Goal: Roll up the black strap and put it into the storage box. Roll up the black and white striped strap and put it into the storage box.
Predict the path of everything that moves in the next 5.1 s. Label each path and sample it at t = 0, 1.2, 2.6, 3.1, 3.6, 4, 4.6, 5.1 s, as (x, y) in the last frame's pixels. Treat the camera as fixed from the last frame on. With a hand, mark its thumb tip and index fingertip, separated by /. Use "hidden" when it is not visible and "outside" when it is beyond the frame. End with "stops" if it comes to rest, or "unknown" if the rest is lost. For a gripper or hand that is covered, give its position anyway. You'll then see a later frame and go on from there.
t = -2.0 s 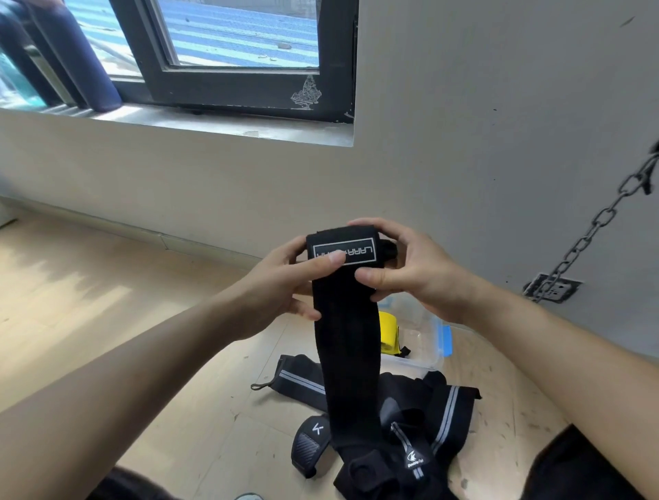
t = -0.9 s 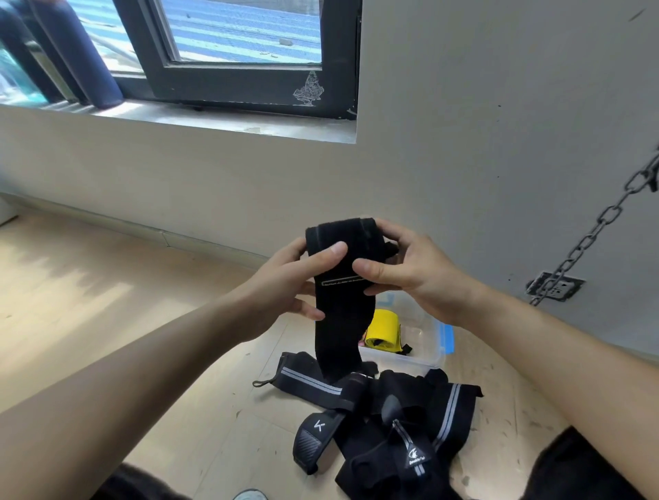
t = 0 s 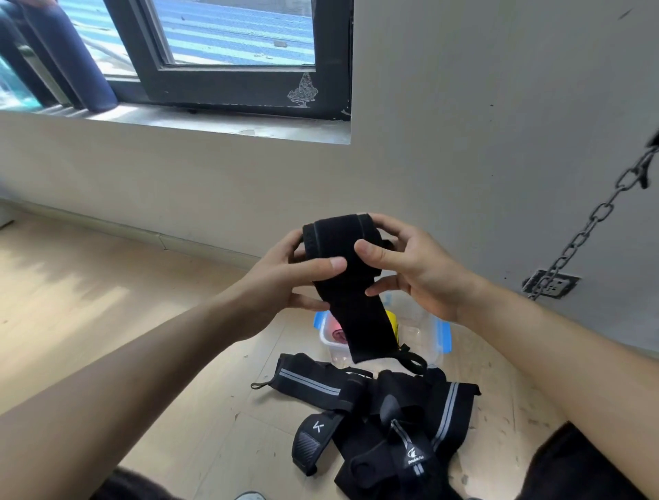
black strap with rectangular label: (346, 268) (339, 277) (344, 252) (358, 277) (395, 304) (410, 320) (413, 329) (412, 329)
left hand: (339, 264)/(343, 237) (331, 245)/(346, 250) (328, 243)/(315, 239) (380, 280)/(363, 265) (409, 304)/(388, 292) (420, 321)/(398, 302) (406, 332)/(409, 314) (405, 337)/(414, 326)
right hand: (360, 249)/(348, 225) (359, 269)/(346, 232) (362, 262)/(361, 242) (389, 302)/(387, 276) (431, 330)/(433, 309) (424, 362)/(428, 331) stops

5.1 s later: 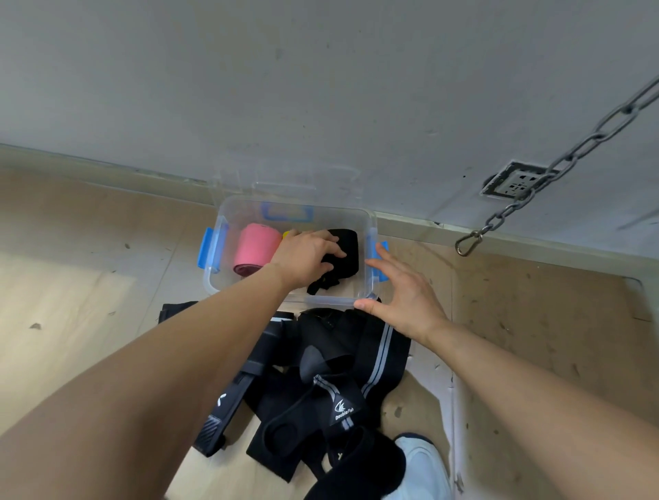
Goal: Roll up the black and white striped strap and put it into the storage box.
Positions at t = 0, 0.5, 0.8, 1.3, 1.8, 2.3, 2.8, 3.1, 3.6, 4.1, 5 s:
black striped strap with white logo: (366, 376) (366, 376) (366, 376) (339, 403) (331, 407) (331, 416) (356, 402) (330, 393) (424, 429) (432, 401) (388, 302)
tangled bunch of black braces and straps: (302, 402) (302, 402) (302, 402) (286, 424) (277, 411) (277, 408) (282, 400) (277, 427) (304, 408) (312, 431) (304, 423)
left hand: (332, 264)/(344, 249) (319, 360)/(323, 338) (313, 378)/(321, 340) (318, 367)/(311, 348) (277, 356)/(293, 346) (268, 352)/(270, 348) (241, 368)/(238, 364) (290, 395)/(295, 348) (280, 396)/(295, 384) (347, 414)/(342, 368) (319, 367)/(318, 382)
right hand: (355, 302)/(365, 257) (365, 309)/(381, 272) (382, 369)/(376, 317) (329, 374)/(334, 364) (318, 360)/(308, 355) (337, 382)/(337, 380) (398, 346)/(394, 345) (334, 324)/(333, 322) (450, 360)/(451, 361) (455, 292)/(456, 290) (470, 185)/(475, 183)

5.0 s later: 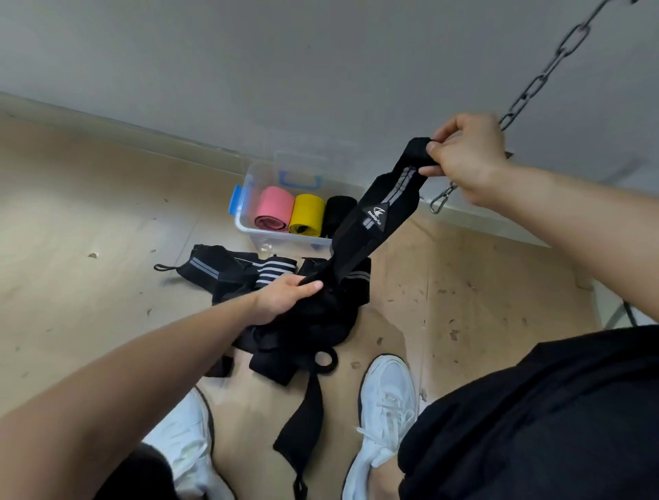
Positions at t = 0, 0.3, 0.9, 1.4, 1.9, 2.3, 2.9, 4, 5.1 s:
black striped strap with white logo: (373, 219) (356, 203) (340, 212) (360, 270) (339, 239) (366, 275) (355, 260) (393, 275) (386, 288)
tangled bunch of black braces and straps: (307, 325) (295, 322) (294, 330) (295, 327) (286, 326) (290, 335) (286, 327) (283, 320) (298, 321)
left hand: (321, 285)/(319, 300) (288, 269)/(291, 284) (282, 290)/(307, 271) (331, 246)/(332, 246) (295, 272)/(291, 275) (328, 264)/(329, 266) (322, 252)/(322, 253) (253, 279)/(253, 282) (314, 344)/(318, 328)
right hand: (433, 146)/(434, 142) (438, 130)/(438, 120) (380, 137)/(380, 132) (335, 240)/(327, 211) (360, 220)/(368, 215) (339, 251)/(339, 244) (341, 246)/(352, 238) (380, 260)/(390, 253) (384, 255)/(375, 251)

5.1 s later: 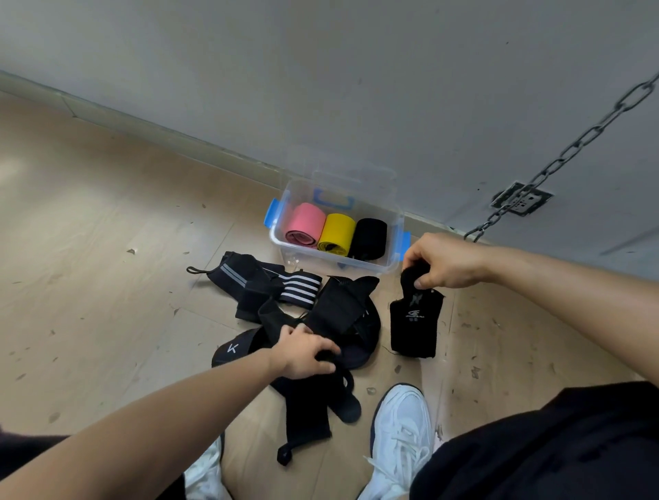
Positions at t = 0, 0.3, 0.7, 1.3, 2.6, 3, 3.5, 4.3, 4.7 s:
black striped strap with white logo: (416, 318) (408, 320) (396, 317) (368, 294) (330, 268) (354, 249) (352, 259) (373, 262) (360, 246)
black striped strap with yellow lettering: (245, 280) (245, 280) (241, 274) (222, 238) (189, 141) (123, 119) (194, 156) (186, 163) (98, 174)
tangled bunch of black braces and straps: (324, 340) (323, 346) (311, 340) stops
left hand: (334, 365)/(338, 349) (321, 320)/(327, 314) (262, 302)/(252, 295) (223, 227)/(228, 227) (228, 117)/(230, 111) (236, 173)/(247, 180) (261, 182)/(275, 130) (254, 196)/(254, 193) (248, 200)/(256, 198)
right hand: (416, 283)/(407, 279) (399, 290)/(393, 290) (376, 275)/(371, 274) (333, 236)/(328, 236) (286, 204)/(285, 202) (330, 177)/(325, 181) (330, 193)/(329, 198) (348, 191)/(347, 194) (327, 181)/(326, 172)

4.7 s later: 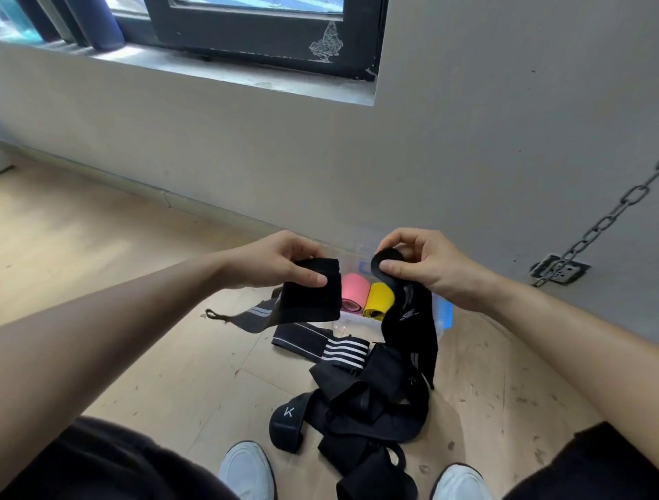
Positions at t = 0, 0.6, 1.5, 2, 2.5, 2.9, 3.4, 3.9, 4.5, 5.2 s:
black striped strap with white logo: (411, 318) (409, 328) (408, 331) (414, 322) (418, 325) (425, 325) (427, 320) (427, 325) (422, 342) (402, 347)
black striped strap with yellow lettering: (304, 294) (330, 315) (327, 300) (331, 295) (341, 300) (349, 300) (349, 293) (353, 298) (347, 301) (332, 284)
left hand: (321, 280)/(328, 279) (346, 298)/(360, 290) (343, 295)/(344, 292) (338, 283)/(341, 279) (357, 278)/(348, 288) (360, 310)/(349, 295) (336, 288)/(339, 284) (341, 293)/(334, 291) (348, 283)/(328, 286) (342, 243)/(343, 254)
right hand: (381, 265)/(381, 259) (360, 313)/(364, 301) (363, 324)/(348, 280) (365, 300)/(375, 292) (359, 290)/(369, 292) (364, 290)/(375, 288) (392, 289)/(402, 287) (390, 277)/(397, 277) (381, 280)/(383, 278) (358, 288)/(348, 242)

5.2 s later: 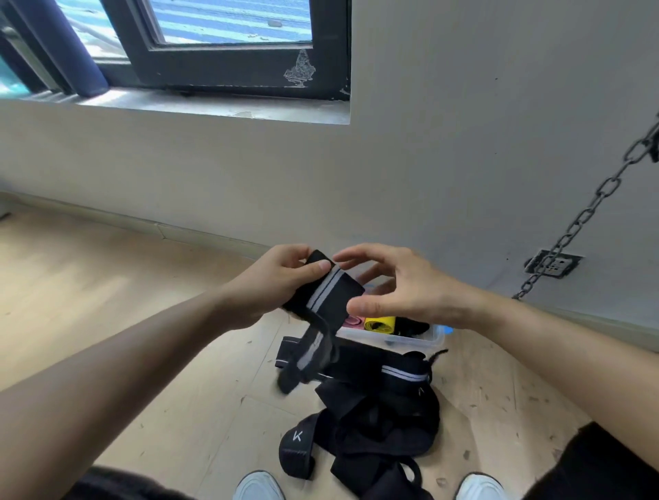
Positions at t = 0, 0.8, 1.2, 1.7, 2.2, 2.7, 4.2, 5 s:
black striped strap with yellow lettering: (323, 304) (346, 314) (340, 306) (348, 289) (359, 277) (339, 290) (351, 290) (354, 286)
left hand: (329, 262)/(331, 273) (337, 263)/(343, 246) (342, 247)/(341, 254) (333, 240)/(342, 228) (347, 235)/(353, 228) (333, 245)/(339, 239) (340, 241)/(346, 249) (346, 251)/(345, 242)
right hand: (346, 307)/(334, 261) (362, 257)/(349, 256) (367, 247)/(358, 241) (356, 225)/(348, 226) (370, 231)/(361, 221) (355, 233)/(351, 240) (359, 254)/(356, 241) (362, 255)/(357, 240)

